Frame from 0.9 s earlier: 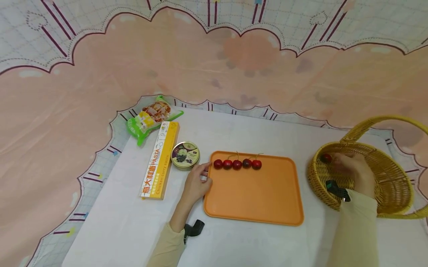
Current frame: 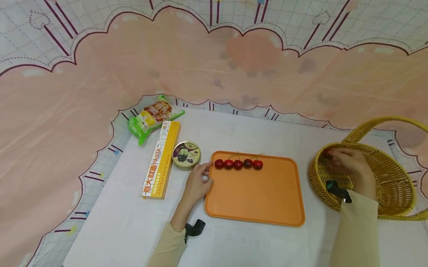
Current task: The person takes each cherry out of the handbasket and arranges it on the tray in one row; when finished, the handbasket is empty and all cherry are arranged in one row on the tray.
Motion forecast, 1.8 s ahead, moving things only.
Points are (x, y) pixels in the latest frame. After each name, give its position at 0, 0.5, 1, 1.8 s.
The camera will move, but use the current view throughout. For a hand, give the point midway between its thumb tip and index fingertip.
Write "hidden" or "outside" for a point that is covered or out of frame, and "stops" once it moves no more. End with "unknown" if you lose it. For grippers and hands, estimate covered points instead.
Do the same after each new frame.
red cherry: (328, 154) (317, 149) (274, 160) (267, 165)
right hand: (325, 152) (313, 148) (270, 158) (261, 164)

